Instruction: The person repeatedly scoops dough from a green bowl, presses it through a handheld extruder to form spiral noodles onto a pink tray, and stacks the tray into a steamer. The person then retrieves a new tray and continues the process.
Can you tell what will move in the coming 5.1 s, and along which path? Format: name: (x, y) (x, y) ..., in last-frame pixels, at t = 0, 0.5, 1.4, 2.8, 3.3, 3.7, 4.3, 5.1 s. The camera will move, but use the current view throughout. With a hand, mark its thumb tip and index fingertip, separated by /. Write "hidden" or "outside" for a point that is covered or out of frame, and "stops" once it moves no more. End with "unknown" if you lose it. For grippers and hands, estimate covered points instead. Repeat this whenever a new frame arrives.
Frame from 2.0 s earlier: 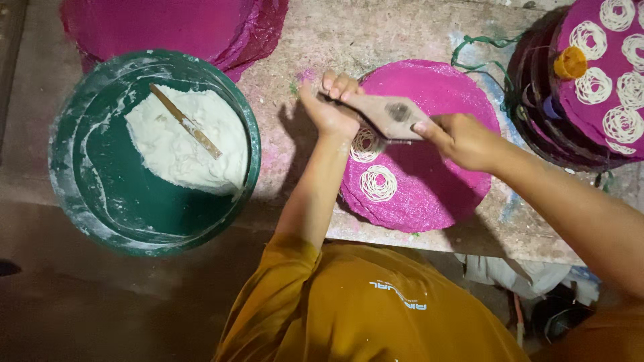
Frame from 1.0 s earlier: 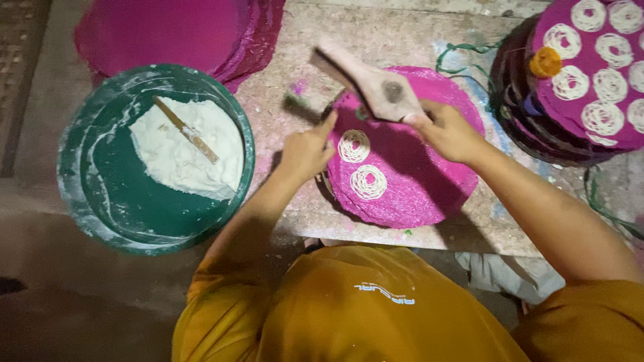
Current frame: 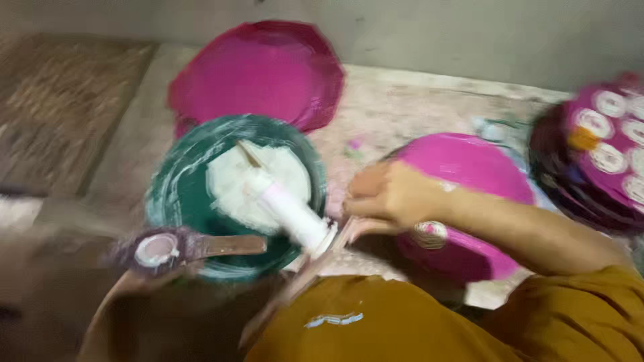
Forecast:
light wooden extruder plunger: (312, 246) (238, 145) (187, 191) (204, 182) (271, 166) (263, 154) (255, 158) (189, 134)
dark wooden-handled extruder barrel: (161, 250) (236, 206) (206, 240) (219, 231) (253, 215) (251, 208) (242, 216) (219, 190)
flat wooden spatula: (252, 158) (252, 158) (264, 153) (326, 196) hidden hidden hidden (273, 181)
left hand: (227, 301)/(238, 298) (258, 205)/(254, 199) (220, 220)/(194, 215) (229, 214)/(198, 207) (279, 209)/(266, 188) (269, 207)/(250, 183) (262, 211)/(242, 182) (232, 188)/(212, 169)
right hand: (359, 239)/(357, 216) (282, 171)/(262, 149) (279, 170)/(282, 159) (351, 187)/(338, 184) (283, 208)/(280, 203) (281, 197)/(270, 191) (273, 206)/(267, 202) (287, 180)/(269, 167)

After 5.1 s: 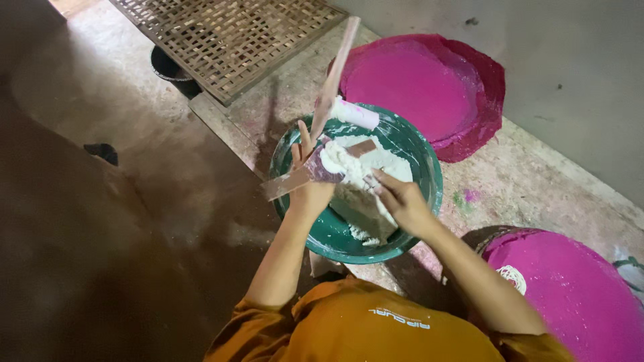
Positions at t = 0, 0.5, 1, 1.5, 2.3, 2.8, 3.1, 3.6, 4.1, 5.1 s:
light wooden extruder plunger: (332, 105) (369, 123) (449, 324) (538, 351) outside (553, 322) (522, 293) (520, 282) (523, 275) (537, 254)
dark wooden-handled extruder barrel: (324, 164) (334, 181) (399, 268) (494, 311) (566, 340) (506, 321) (488, 283) (487, 267) (490, 261) (505, 256)
round pink mesh-lined tray: (563, 302) (563, 302) (563, 302) (563, 302) (508, 302) (558, 315) stops
left hand: (334, 168)/(330, 144) (342, 192)/(351, 186) (409, 306)/(429, 272) (459, 308)/(491, 282) (417, 289)/(415, 270) (489, 202)/(534, 214) (471, 193)/(481, 207) (469, 189)/(477, 201) (477, 185)/(502, 201) (476, 162)/(491, 181)
right hand: (383, 191)/(374, 170) (401, 170)/(417, 120) (459, 331)/(460, 313) outside/(488, 361) outside outside (539, 330)/(516, 351) (535, 314)/(520, 326) (541, 308)/(531, 321) (558, 281)/(544, 311)

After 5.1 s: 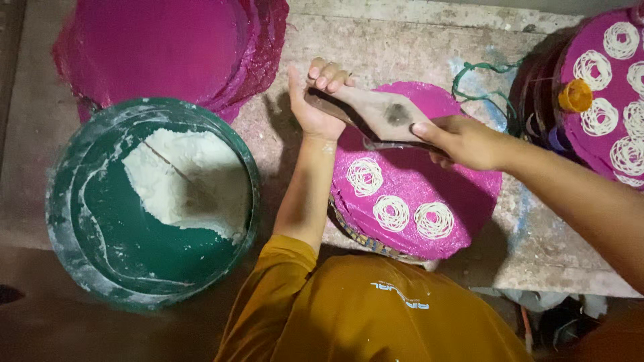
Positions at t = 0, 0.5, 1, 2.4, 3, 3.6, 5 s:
light wooden extruder plunger: (390, 116) (378, 102) (386, 92) (399, 94) (416, 79) (417, 61) (285, 309)
dark wooden-handled extruder barrel: (368, 137) (356, 118) (360, 106) (377, 109) (398, 100) (394, 74) (157, 337)
left hand: (285, 66)/(311, 76) (284, 63)/(305, 74) (296, 53)/(317, 62) (317, 35)/(338, 55) (331, 32)/(349, 48) (361, 52)/(367, 69) outside
right hand: (418, 127)/(428, 153) (402, 114)/(414, 122) (410, 106)/(420, 117) (422, 104)/(425, 115) (438, 89)/(446, 103) (439, 77)/(446, 89) (318, 289)/(319, 274)

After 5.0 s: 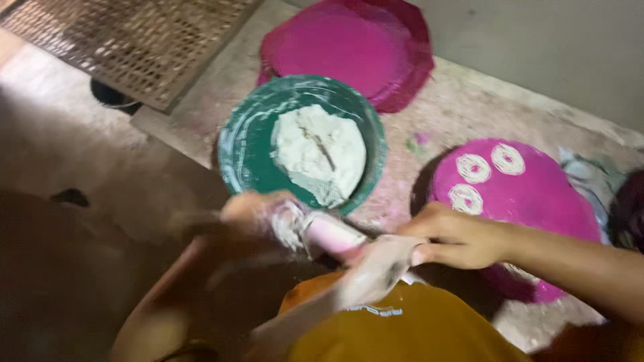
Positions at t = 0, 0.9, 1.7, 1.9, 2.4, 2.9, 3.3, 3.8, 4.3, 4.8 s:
light wooden extruder plunger: (367, 271) (267, 128) (247, 134) (245, 140) (249, 139) (258, 128) (326, 145) (286, 121) (284, 100) (322, 124)
dark wooden-handled extruder barrel: (285, 225) (268, 175) (256, 181) (256, 186) (260, 186) (260, 176) (303, 182) (280, 163) (294, 156) (309, 168)
flat wooden spatula: (321, 150) hidden (337, 142) (344, 128) (330, 175) (370, 191) (351, 151) (329, 141) (342, 153) (336, 160)
left hand: (275, 282)/(295, 283) (284, 169)/(269, 158) (274, 172)/(256, 163) (275, 176)/(253, 165) (278, 177)/(256, 166) (274, 166)/(256, 153) (320, 182)/(311, 156) (302, 166)/(287, 149) (303, 156)/(292, 136) (315, 167)/(300, 135)
right hand: (414, 259)/(405, 258) (305, 157)/(304, 134) (342, 148)/(345, 138) (352, 133)/(354, 133) (345, 186)/(336, 181) (392, 182)/(377, 187) (365, 148)/(368, 146) (374, 150)/(362, 142) (357, 165)/(345, 153) (353, 161)/(353, 162)

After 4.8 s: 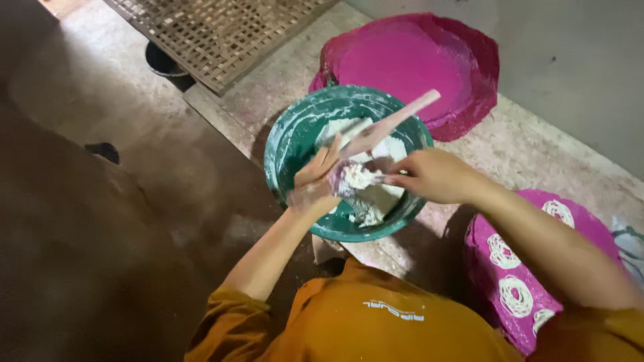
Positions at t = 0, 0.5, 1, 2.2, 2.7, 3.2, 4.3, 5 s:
light wooden extruder plunger: (367, 139) (364, 148) (355, 139) (403, 129) (494, 318) (554, 322) (608, 358) (539, 320)
dark wooden-handled extruder barrel: (344, 179) (329, 180) (320, 176) (356, 183) (438, 261) (499, 278) (538, 318) (497, 300)
flat wooden spatula: (376, 179) (362, 180) (360, 175) hidden (377, 160) stops
round pink mesh-lined tray: (543, 269) (543, 269) (543, 269) (543, 269) (543, 269) (543, 269) (514, 271) (541, 278)
left hand: (350, 179)/(342, 145) (340, 195)/(339, 164) (338, 185)/(332, 158) (363, 202)/(373, 193) (469, 308)/(482, 275) (503, 294)/(511, 256) (509, 189)/(523, 181) (485, 223)/(495, 225)
right hand: (393, 184)/(391, 184) (415, 179)/(402, 173) (398, 188)/(388, 179) (455, 153)/(466, 104) (490, 324)/(511, 311) outside/(514, 332) outside outside

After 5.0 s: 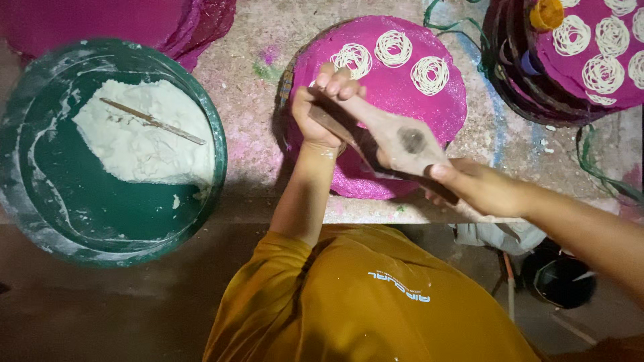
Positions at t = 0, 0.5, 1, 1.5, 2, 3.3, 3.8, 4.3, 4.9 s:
light wooden extruder plunger: (404, 139) (398, 137) (406, 125) (415, 112) (398, 101) (387, 79) (412, 66) (396, 67) (406, 65)
dark wooden-handled extruder barrel: (368, 149) (365, 147) (372, 133) (384, 121) (373, 126) (360, 96) (380, 83) (370, 85) (383, 87)
left hand: (311, 92)/(319, 86) (302, 80)/(314, 83) (313, 62)/(335, 64) (360, 162)/(348, 113) (286, 56)/(321, 57) (328, 66)/(355, 85) (330, 88)/(332, 69) (307, 11)/(327, 32) (318, 10)/(337, 31)
right hand: (436, 166)/(434, 198) (425, 169)/(433, 193) (430, 155)/(439, 177) (438, 142)/(441, 162) (429, 121)/(429, 157) (416, 97)/(428, 120) (437, 88)/(435, 124) (420, 81)/(433, 111) (433, 78)/(446, 110)

